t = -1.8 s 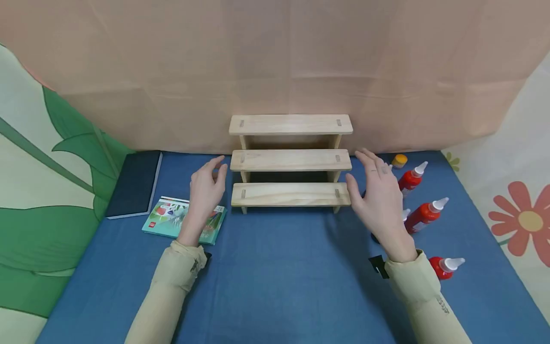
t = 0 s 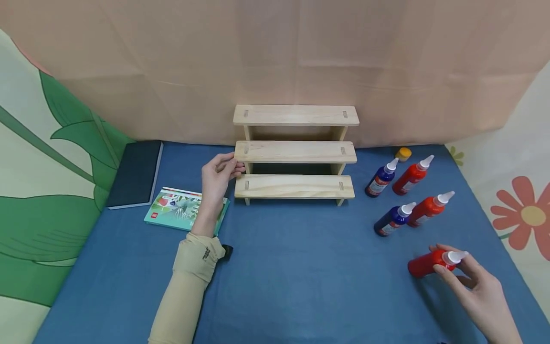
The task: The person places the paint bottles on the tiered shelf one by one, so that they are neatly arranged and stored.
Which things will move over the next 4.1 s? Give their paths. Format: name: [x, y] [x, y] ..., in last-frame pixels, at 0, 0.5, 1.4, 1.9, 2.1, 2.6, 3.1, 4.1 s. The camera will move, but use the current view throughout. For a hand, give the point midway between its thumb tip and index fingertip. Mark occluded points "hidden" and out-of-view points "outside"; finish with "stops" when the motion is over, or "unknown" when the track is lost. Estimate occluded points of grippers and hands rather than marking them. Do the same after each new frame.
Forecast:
red paint bottle: [432, 263] [428, 260] [386, 228] [367, 198] [360, 188] [356, 163] [352, 142] [348, 132]
right hand: [430, 253] [428, 252] [382, 219] [364, 190] [357, 180] [353, 155] [350, 133] [347, 120]

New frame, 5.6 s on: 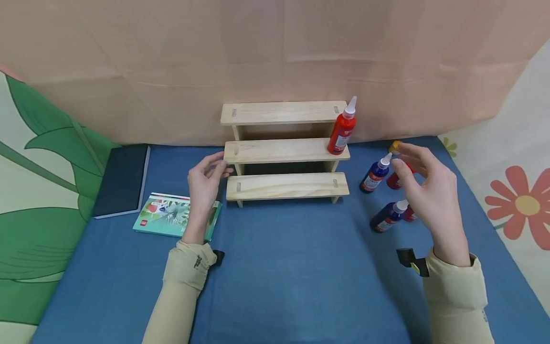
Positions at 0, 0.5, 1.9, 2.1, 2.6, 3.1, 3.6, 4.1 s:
blue paint bottle: [388, 217] [388, 217] [387, 217] [387, 217] [387, 217] [388, 216] [385, 213] [378, 204]
right hand: [393, 152] [406, 186] [387, 207] [387, 209] [387, 209] [388, 209] [384, 206] [376, 197]

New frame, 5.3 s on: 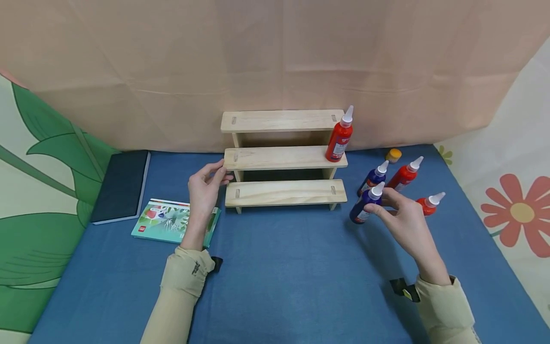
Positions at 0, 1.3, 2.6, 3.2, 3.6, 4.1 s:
blue paint bottle: [366, 204] [355, 194] [329, 176] [311, 165] [301, 155] [294, 145]
right hand: [364, 197] [352, 187] [326, 168] [309, 157] [298, 145] [289, 134]

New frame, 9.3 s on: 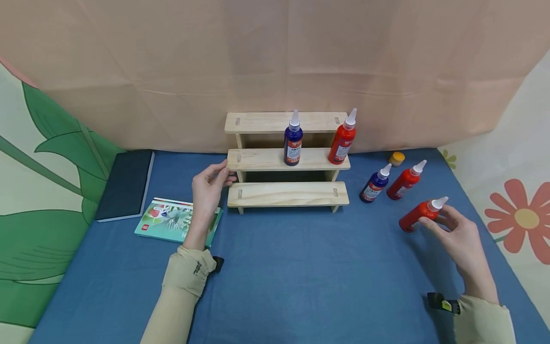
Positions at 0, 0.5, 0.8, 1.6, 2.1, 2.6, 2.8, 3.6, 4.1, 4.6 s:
orange-red paint bottle: [420, 215] [421, 215] [421, 215] [419, 214] [412, 207] [403, 199] [399, 197] [369, 190] [344, 185] [320, 180]
right hand: [420, 208] [420, 209] [420, 209] [419, 208] [412, 200] [402, 192] [399, 189] [368, 181] [343, 178] [319, 171]

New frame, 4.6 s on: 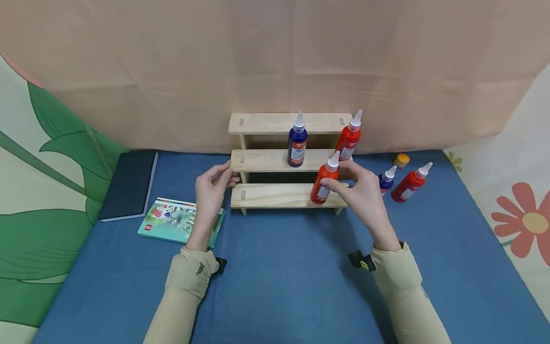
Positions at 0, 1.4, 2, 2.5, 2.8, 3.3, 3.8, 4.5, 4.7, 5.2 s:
orange-red paint bottle: [325, 182] [268, 160] [251, 148] [244, 145] stops
right hand: [323, 172] [263, 151] [244, 138] [236, 135] [234, 136] [236, 140] [243, 139] [261, 152] [268, 154] [288, 160]

